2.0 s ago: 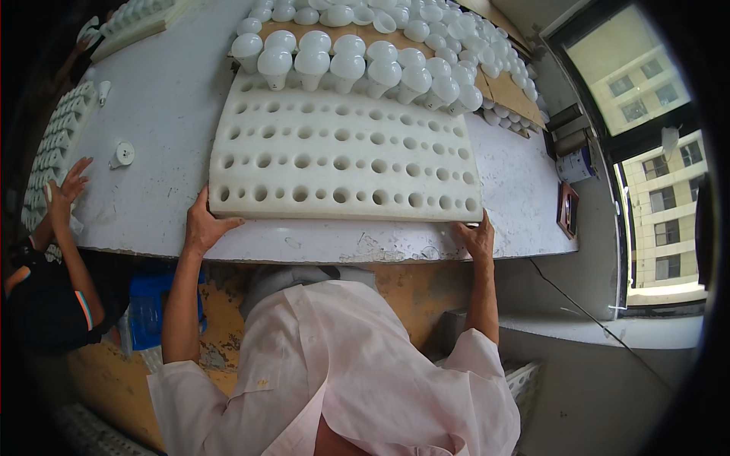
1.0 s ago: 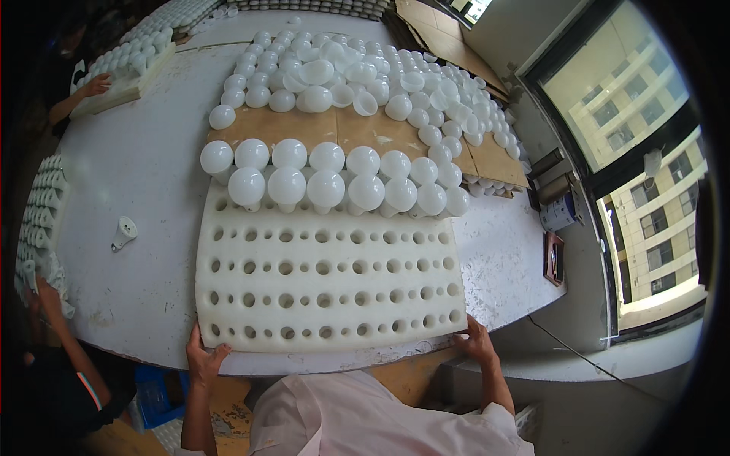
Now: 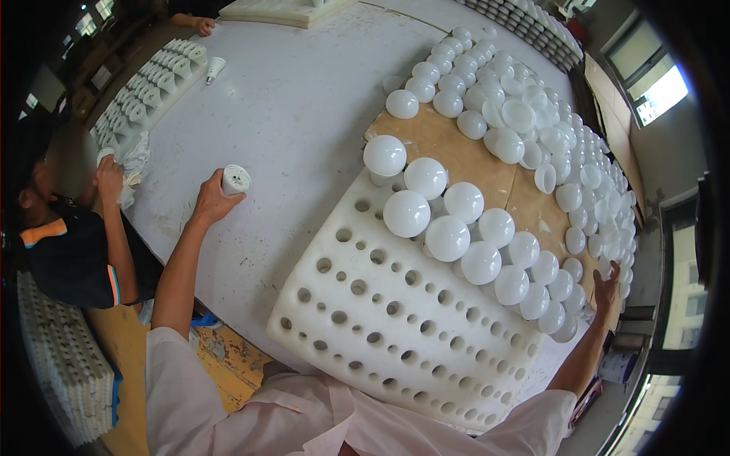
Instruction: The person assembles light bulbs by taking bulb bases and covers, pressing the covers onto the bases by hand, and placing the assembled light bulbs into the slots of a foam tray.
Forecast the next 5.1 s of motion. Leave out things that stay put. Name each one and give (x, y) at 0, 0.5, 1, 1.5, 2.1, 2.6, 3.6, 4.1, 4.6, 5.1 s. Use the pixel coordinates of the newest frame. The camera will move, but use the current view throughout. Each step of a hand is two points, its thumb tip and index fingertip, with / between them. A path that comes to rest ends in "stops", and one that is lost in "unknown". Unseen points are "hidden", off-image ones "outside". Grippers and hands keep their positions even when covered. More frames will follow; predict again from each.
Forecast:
white bulb base: (234, 181) (349, 315) (364, 338) (367, 340) (368, 347) (381, 356) (350, 200) hidden hidden hidden
white dome bulb cover: (605, 270) (464, 346) (396, 351) (387, 355) (382, 371) (397, 378) (361, 183) stops
white dome bulb cover: (571, 269) (571, 269) (571, 269) (571, 269) (571, 269) (571, 269) (571, 269) (571, 269) (571, 269) (568, 286)
left hand: (239, 198)/(229, 173) (346, 346)/(357, 319) (362, 368)/(366, 339) (362, 364)/(362, 344) (380, 371)/(362, 341) (396, 364)/(377, 362) (355, 190)/(348, 164) (313, 230)/(302, 199) (329, 260)/(319, 238) (286, 236)/(282, 216)
right hand: (597, 272)/(615, 258) (445, 371)/(472, 315) (377, 369)/(393, 320) (365, 367)/(384, 317) (367, 364)/(373, 338) (378, 364)/(381, 351) (393, 344)/(399, 328) (554, 298)/(574, 285) (560, 256)/(576, 223) (581, 303)/(579, 263)

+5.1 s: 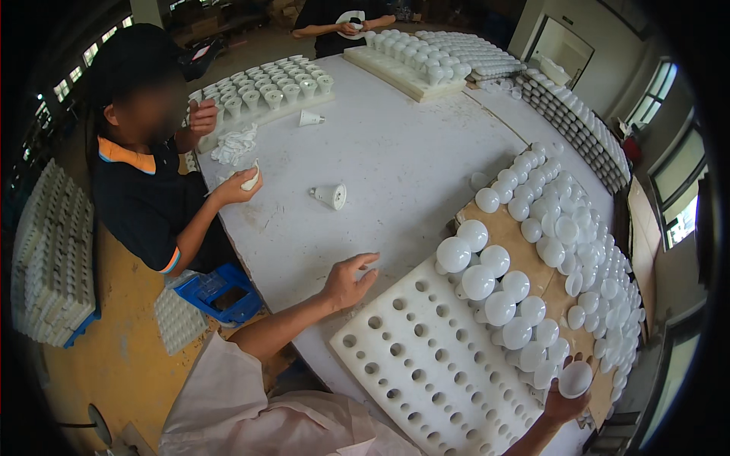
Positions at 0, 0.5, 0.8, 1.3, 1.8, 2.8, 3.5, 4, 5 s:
white bulb base: (331, 196) (348, 222) (352, 253) (407, 372) (406, 377) (420, 394) (427, 385) (407, 277) hidden
white dome bulb cover: (575, 378) (485, 385) (465, 377) (438, 381) (425, 382) (427, 405) (437, 383) (421, 262) (409, 297)
left hand: (375, 273)/(376, 256) (341, 230)/(347, 210) (355, 271)/(353, 245) (396, 388)/(403, 371) (395, 391)/(403, 374) (424, 399)/(418, 393) (423, 405)/(432, 368) (424, 281)/(422, 256) (334, 223)/(335, 197)
right hand: (584, 388)/(589, 358) (476, 399)/(495, 363) (455, 394)/(474, 353) (414, 399)/(444, 363) (401, 403)/(428, 363) (409, 399)/(427, 389) (414, 399)/(453, 373) (435, 376)/(457, 357) (585, 332)/(596, 317)

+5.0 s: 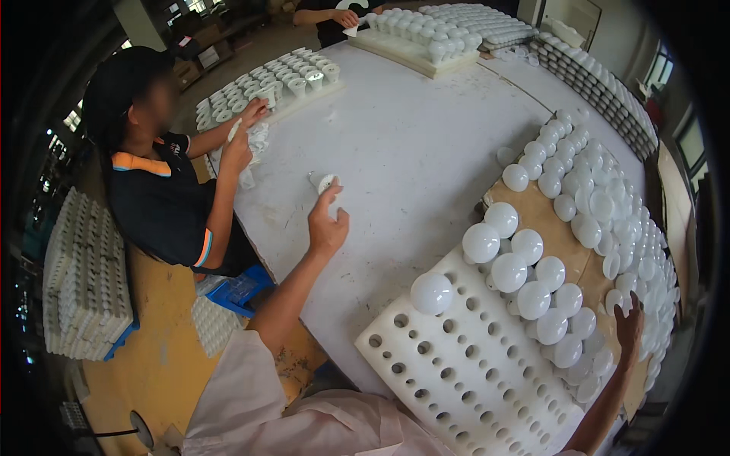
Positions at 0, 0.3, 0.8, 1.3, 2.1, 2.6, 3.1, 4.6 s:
white bulb base: (324, 184) (313, 186) (321, 219) (426, 380) (428, 384) (425, 386) (427, 386) (420, 389)
white dome bulb cover: (615, 302) (614, 289) (635, 346) (473, 392) (456, 399) (451, 401) (443, 399) (430, 410)
left hand: (346, 216)/(344, 190) (300, 196)/(311, 173) (324, 234)/(317, 212) (418, 404)/(438, 372) (415, 404)/(427, 378) (410, 406)/(424, 380) (413, 407)/(426, 380) (428, 406)/(435, 393)
right hand: (619, 310)/(630, 293) (607, 301)/(621, 281) (639, 353)/(650, 315) (460, 404)/(483, 358) (437, 414)/(452, 371) (433, 414)/(448, 372) (420, 409)/(440, 372) (421, 404)/(425, 378)

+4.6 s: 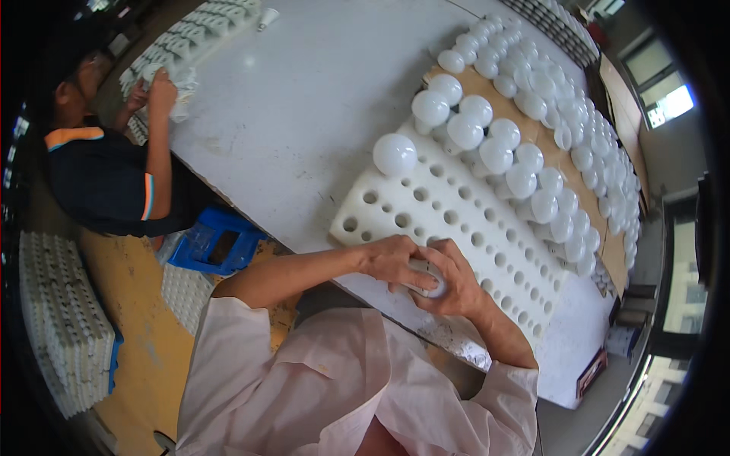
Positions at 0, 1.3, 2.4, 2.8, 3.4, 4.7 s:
white bulb base: (415, 271) (406, 284) (450, 224) hidden hidden hidden
white dome bulb cover: (433, 282) (436, 288) (481, 225) (433, 190) stops
white bulb base: hidden hidden hidden (283, 101) (285, 69) (426, 257)
white dome bulb cover: (530, 105) (530, 105) (530, 105) (530, 105) (528, 118) (473, 261)
left hand: (428, 289)/(429, 279) (434, 283)/(426, 283) (404, 259)/(400, 257) (323, 219)/(327, 216) (289, 87)/(272, 69) (415, 291)/(425, 262)
right hand: (419, 289)/(419, 248) (414, 290)/(422, 249) (450, 244)/(485, 203) (452, 200)/(467, 155) (529, 135)/(535, 112) (473, 282)/(470, 237)

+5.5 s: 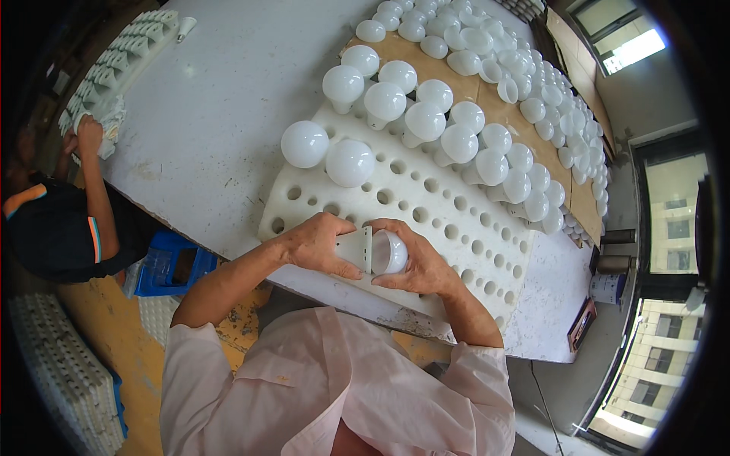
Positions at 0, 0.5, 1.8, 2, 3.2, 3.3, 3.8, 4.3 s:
white bulb base: (356, 249) (360, 254) (359, 277) (361, 288) hidden hidden hidden hidden
white dome bulb cover: (389, 252) (383, 260) (376, 281) (378, 291) (399, 188) stops
white dome bulb cover: hidden hidden hidden hidden hidden hidden (460, 44) (489, 62)
left hand: (355, 281)/(352, 253) (371, 281)/(366, 248) (373, 270)/(356, 264) (382, 279)/(365, 269) (265, 216)/(274, 199) (254, 216)/(269, 199) (267, 235)/(270, 215) (270, 227)/(275, 207)
right hand: (376, 286)/(373, 228) (369, 287)/(367, 236) (364, 271)/(365, 258) (368, 279)/(363, 263) (473, 140)/(489, 106) (482, 104)/(495, 78) (457, 57)/(467, 37) (482, 75)/(489, 56)

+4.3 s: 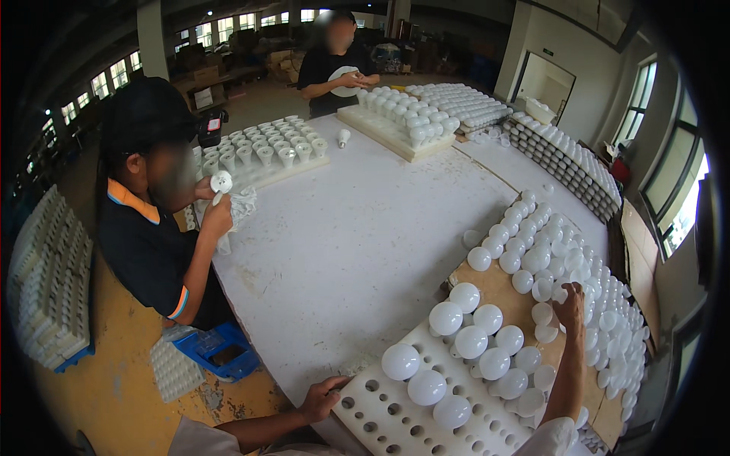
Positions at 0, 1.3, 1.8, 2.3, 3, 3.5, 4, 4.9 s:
white bulb base: hidden (352, 262) (305, 329) (380, 444) (403, 453) (395, 454) outside outside
white dome bulb cover: (562, 294) hidden (483, 455) (475, 455) outside outside outside outside
left hand: (335, 393)/(345, 379) (355, 274)/(343, 257) (313, 342)/(318, 327) outside/(392, 443) outside/(407, 451) outside/(395, 454) outside/(398, 455) (401, 454)/(400, 448)
right hand: (553, 306)/(564, 288) outside/(501, 449) outside/(487, 442) outside/(491, 442) outside/(440, 448) outside/(419, 443) outside/(402, 448) outside/(483, 439)

